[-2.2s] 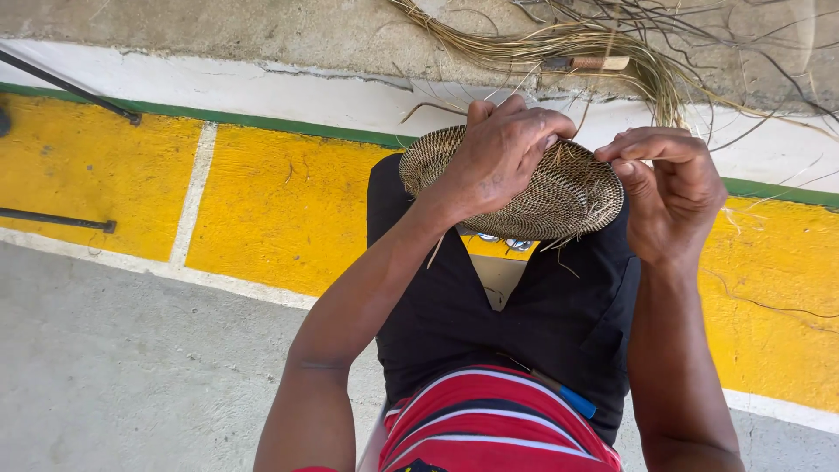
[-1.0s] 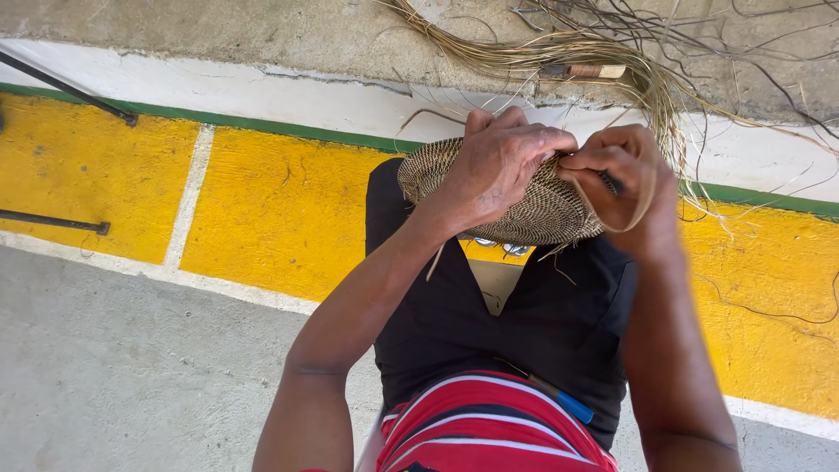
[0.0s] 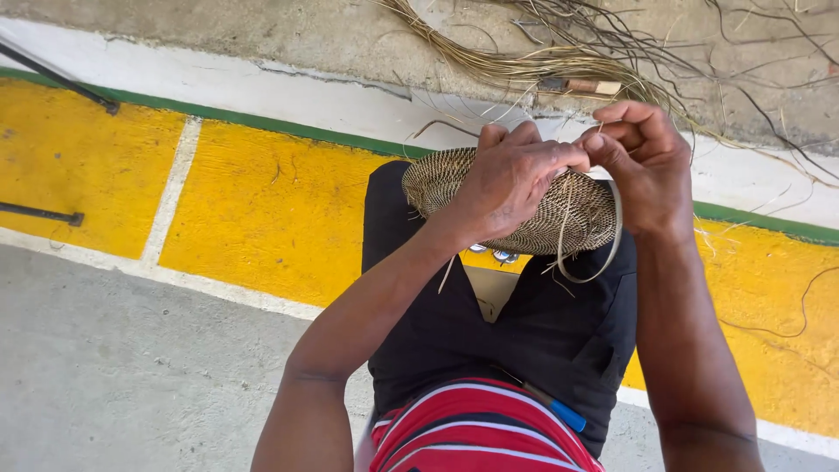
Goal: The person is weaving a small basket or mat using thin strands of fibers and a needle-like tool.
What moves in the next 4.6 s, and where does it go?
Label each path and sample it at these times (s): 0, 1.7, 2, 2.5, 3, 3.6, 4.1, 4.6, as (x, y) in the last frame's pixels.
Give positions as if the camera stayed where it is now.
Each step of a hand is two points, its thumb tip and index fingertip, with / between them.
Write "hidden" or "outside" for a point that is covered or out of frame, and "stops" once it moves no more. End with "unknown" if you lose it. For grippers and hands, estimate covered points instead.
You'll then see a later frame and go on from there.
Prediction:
thin pale weaving strand: (577, 278) (595, 133) (651, 278) (754, 143) (607, 118) (618, 115) (548, 223) (577, 274)
left hand: (559, 176)/(582, 173) (570, 153)/(575, 152) (579, 156)/(573, 151) (582, 149)/(575, 149) (557, 161)/(575, 150) (554, 165)/(579, 151) (551, 178)/(580, 165) (555, 171)/(581, 162)
right hand: (591, 137)/(597, 115) (806, 159)/(758, 172) (585, 176)/(574, 176) (694, 215)/(694, 209) (595, 172)/(607, 169) (579, 172)/(592, 173) (577, 151)/(574, 146) (593, 145)/(588, 127)

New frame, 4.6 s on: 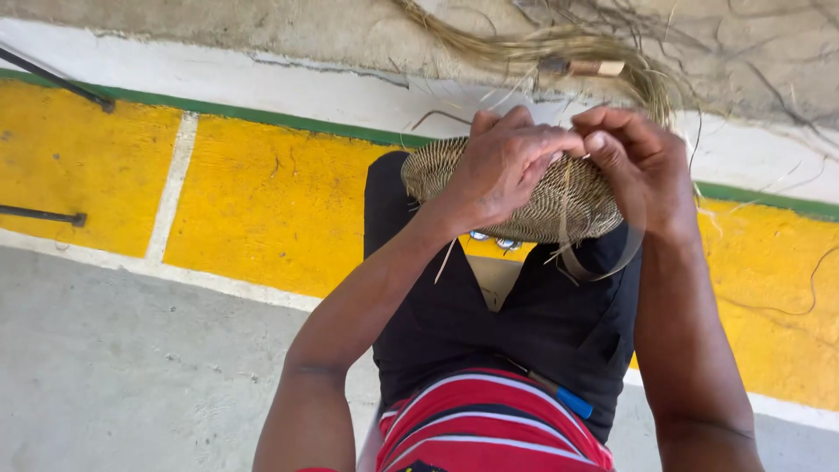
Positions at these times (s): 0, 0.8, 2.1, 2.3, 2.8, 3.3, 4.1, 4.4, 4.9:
thin pale weaving strand: (577, 269) (587, 236) (621, 65) (633, 57) (622, 57) (635, 65) (572, 337) (553, 240) (568, 228)
left hand: (554, 164)/(581, 155) (558, 160)/(582, 153) (555, 144)/(573, 136) (554, 148)/(572, 139) (547, 146)/(571, 138) (564, 165)/(576, 138) (540, 184)/(573, 168) (541, 175)/(574, 164) (550, 169)/(576, 160)
right hand: (593, 137)/(588, 119) (597, 128)/(589, 124) outside/(817, 92) (640, 150)/(652, 154) (662, 147)/(677, 146) (668, 132)/(686, 124) (570, 162)/(560, 152) outside/(673, 17) (602, 86)/(596, 111)

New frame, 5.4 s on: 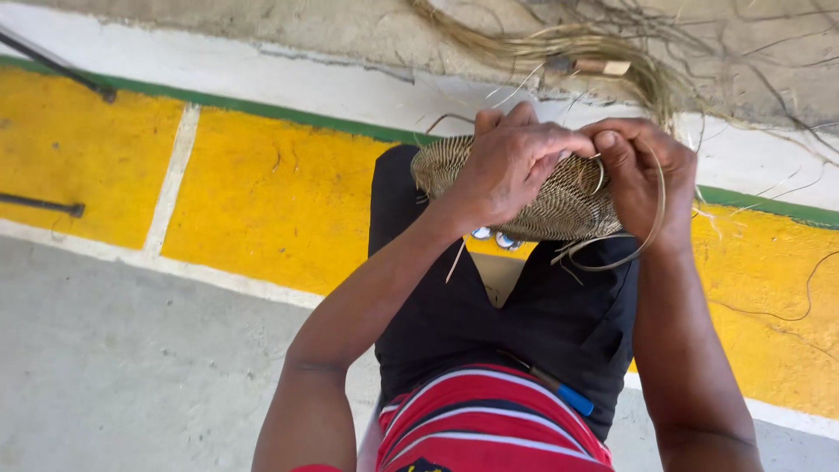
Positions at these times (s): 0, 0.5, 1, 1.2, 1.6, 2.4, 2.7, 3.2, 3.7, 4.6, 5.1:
thin pale weaving strand: (642, 249) (582, 114) (597, 122) (661, 287) (608, 111) (606, 107) (608, 105) (568, 315) (712, 157) (624, 149) (629, 157)
left hand: (565, 157)/(592, 150) (563, 157)/(588, 153) (560, 149)/(576, 144) (575, 153)/(573, 159) (584, 136)/(561, 154) (555, 149)/(584, 135) (559, 151)/(585, 137) (549, 185)/(588, 167) (548, 171)/(561, 145) (524, 120)/(520, 114) (556, 157)/(559, 147)
right hand: (601, 135)/(592, 137) outside (834, 151)/(819, 141) (587, 170)/(578, 160) (758, 268)/(730, 251) (596, 162)/(613, 165) (590, 159)/(603, 160) (576, 170)/(566, 158) (654, 119)/(659, 118) (588, 190)/(563, 157) (588, 183)/(595, 172)

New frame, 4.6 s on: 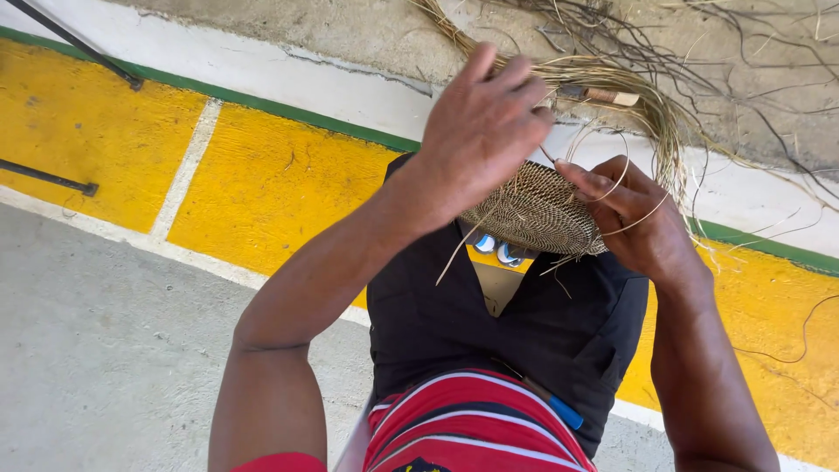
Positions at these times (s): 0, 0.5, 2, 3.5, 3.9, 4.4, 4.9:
oval woven basket: (514, 206) (523, 200) (523, 204) (526, 190) stops
thin pale weaving strand: (619, 164) (623, 172) (676, 212) (609, 131) (621, 256) (623, 105) (644, 101)
left hand: (527, 132)/(523, 126) (555, 168)/(558, 160) (573, 187)/(596, 181) (578, 154)/(586, 151) (592, 154)/(572, 160) (588, 162)/(586, 155) (567, 159)/(590, 150)
right hand: (583, 202)/(561, 168) (584, 197)/(592, 187) (606, 145)/(599, 147) (796, 180)/(807, 161) (594, 181)/(582, 181) (632, 193)/(641, 192) (607, 166)/(621, 167)

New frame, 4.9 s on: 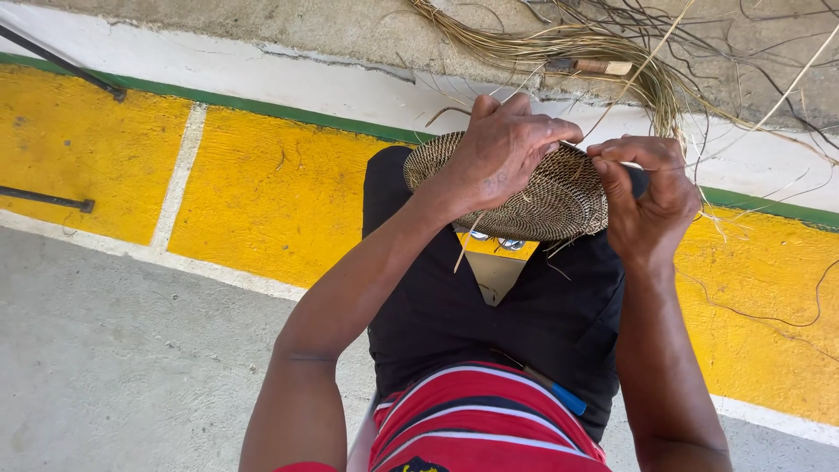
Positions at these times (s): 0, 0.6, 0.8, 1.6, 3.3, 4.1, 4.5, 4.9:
thin pale weaving strand: (629, 84) (606, 127) (586, 308) (575, 242) (620, 72) (572, 106) (574, 77) (570, 76)
left hand: (555, 149)/(578, 138) (554, 152)/(578, 142) (552, 161)/(579, 153) (559, 165)/(589, 157) (551, 151)/(571, 145) (557, 157)/(563, 146) (550, 151)/(551, 144) (546, 152)/(550, 145)
right hand: (595, 155)/(610, 156) (563, 163)/(577, 160) (602, 165)/(602, 152) (602, 126)/(593, 127) outside/(838, 93) (612, 203)/(622, 194) (602, 169)/(620, 172) (609, 159)/(624, 170)

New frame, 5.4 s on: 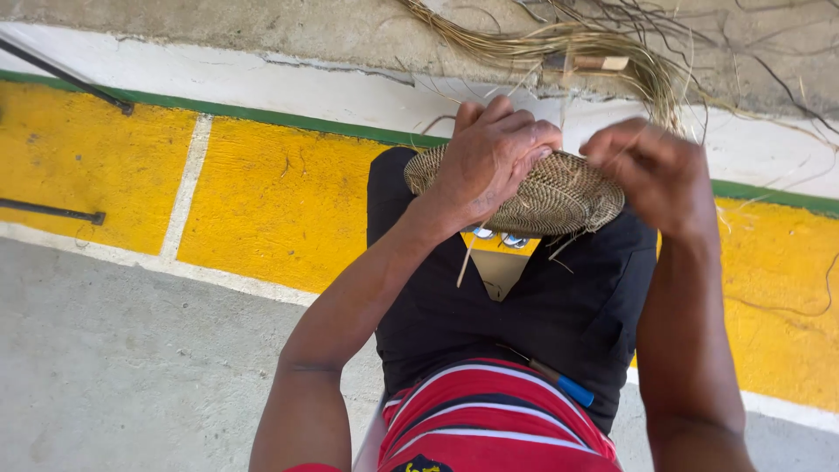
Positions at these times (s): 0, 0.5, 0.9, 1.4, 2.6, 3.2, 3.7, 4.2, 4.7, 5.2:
thin pale weaving strand: (568, 92) (587, 241) (589, 261) (565, 193) (577, 115) (581, 79) (540, 238) (591, 83) (574, 109) (571, 151)
left hand: (545, 155)/(556, 144) (547, 156)/(549, 150) (542, 163)/(571, 151) (541, 154)/(567, 143) (533, 146)/(558, 135) (529, 143)/(554, 131) (535, 149)/(560, 135) (537, 160)/(561, 153) (541, 163)/(568, 152) (549, 151)/(567, 143)
right hand: (578, 172)/(580, 157) (592, 106)/(593, 116) (590, 125)/(584, 100) (618, 45)/(607, 43) (795, 110)/(807, 101) (583, 151)/(598, 144) (557, 174)/(557, 149) outside (612, 46)/(591, 51) (611, 99)/(605, 108)

